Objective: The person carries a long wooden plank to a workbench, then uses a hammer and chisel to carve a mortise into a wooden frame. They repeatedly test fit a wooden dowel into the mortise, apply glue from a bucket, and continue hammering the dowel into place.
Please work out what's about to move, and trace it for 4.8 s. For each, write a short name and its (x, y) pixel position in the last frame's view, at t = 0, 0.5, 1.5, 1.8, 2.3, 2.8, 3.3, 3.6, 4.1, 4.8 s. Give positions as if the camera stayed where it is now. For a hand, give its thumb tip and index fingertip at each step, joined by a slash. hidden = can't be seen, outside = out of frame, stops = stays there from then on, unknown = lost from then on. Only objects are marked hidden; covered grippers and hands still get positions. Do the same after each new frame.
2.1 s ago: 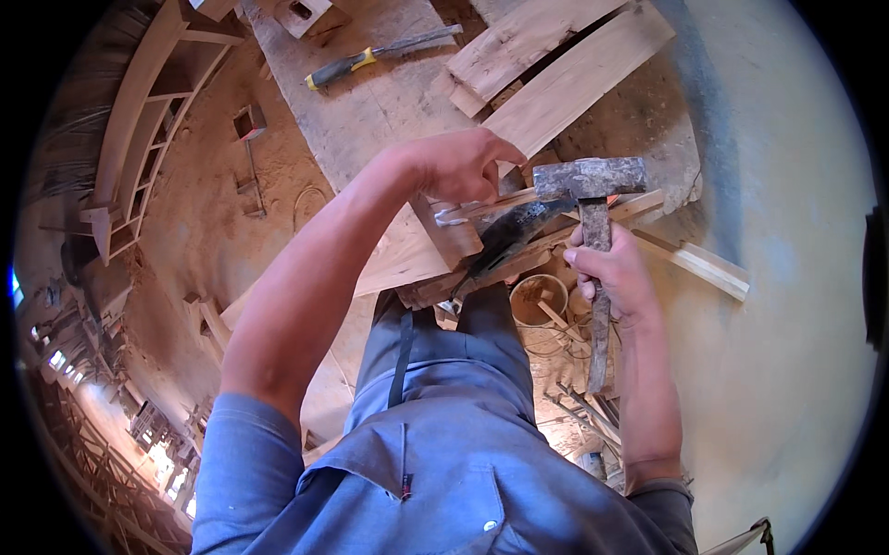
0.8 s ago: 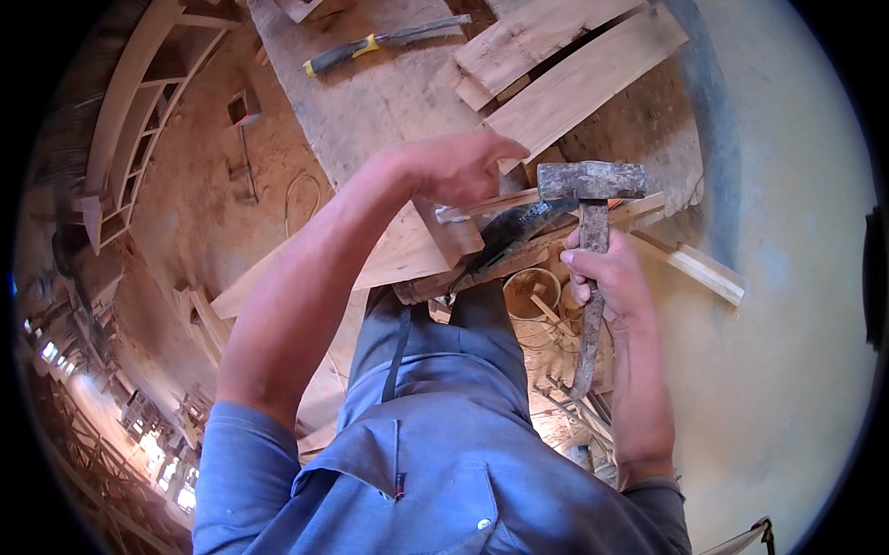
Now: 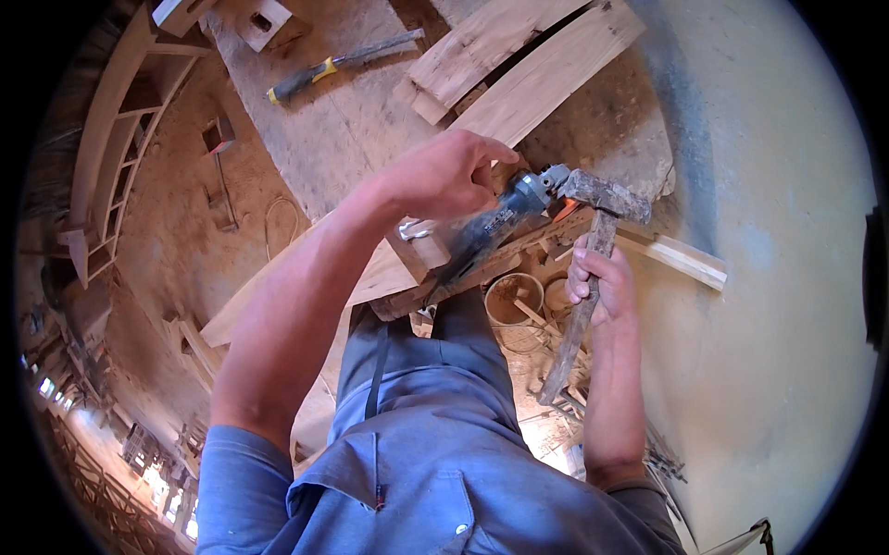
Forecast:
hammer with wooden handle: (597, 250) (630, 210) (599, 209) stops
left hand: (485, 204)/(504, 161) (334, 141)/(318, 121) (317, 226)/(309, 212) (319, 225)/(312, 210) (326, 224)/(316, 210) (329, 224)/(321, 210) (330, 224)/(321, 209) (331, 224)/(323, 209) (333, 222)/(325, 208) (305, 218)/(303, 205)
right hand: (578, 251)/(581, 244) (615, 188)/(616, 188) (431, 280)/(450, 227) (422, 289)/(448, 220) (420, 299)/(440, 227) (440, 284)/(427, 226) (435, 280)/(440, 218) (447, 290)/(432, 232) (447, 282)/(419, 228) (445, 320)/(441, 279)

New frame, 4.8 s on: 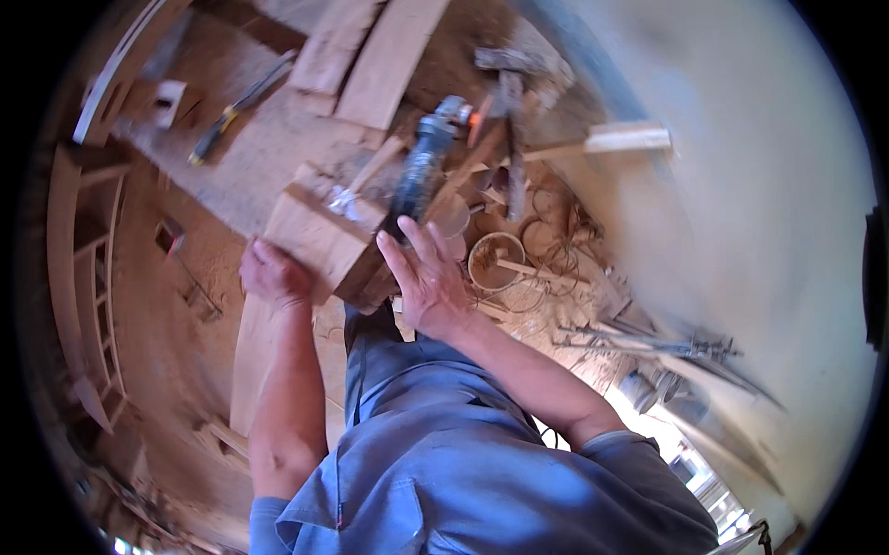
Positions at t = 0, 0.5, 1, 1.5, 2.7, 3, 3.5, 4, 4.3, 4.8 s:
left hand: (262, 242)/(258, 235) (238, 241)/(247, 234) (229, 232)/(241, 226) (241, 205)/(242, 207) (368, 356)/(367, 337) (471, 419)/(483, 402) (508, 404)/(511, 395) (557, 420)/(559, 410) stops
right hand: (415, 276)/(392, 234) (440, 236)/(436, 209) (422, 248)/(432, 221) (435, 398)/(437, 391) (453, 465)/(460, 462) (461, 476)/(462, 475) (489, 476)/(487, 473) (562, 415)/(560, 412) (562, 380)/(560, 379) (564, 376)/(562, 375)

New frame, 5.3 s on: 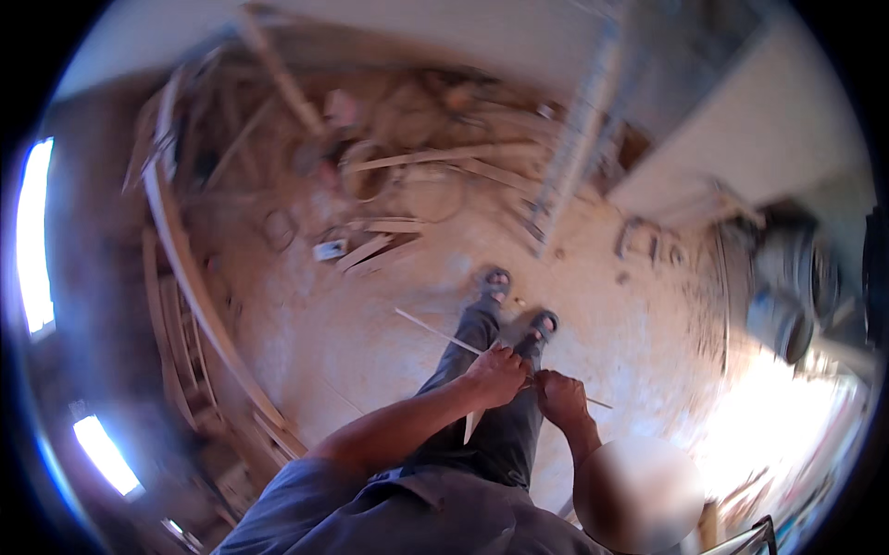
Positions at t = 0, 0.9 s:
long thin wooden strip: (486, 355) (243, 324)
left hand: (519, 390)/(522, 368) (237, 311)/(242, 311)
right hand: (539, 383)/(539, 384) (254, 290)/(270, 280)

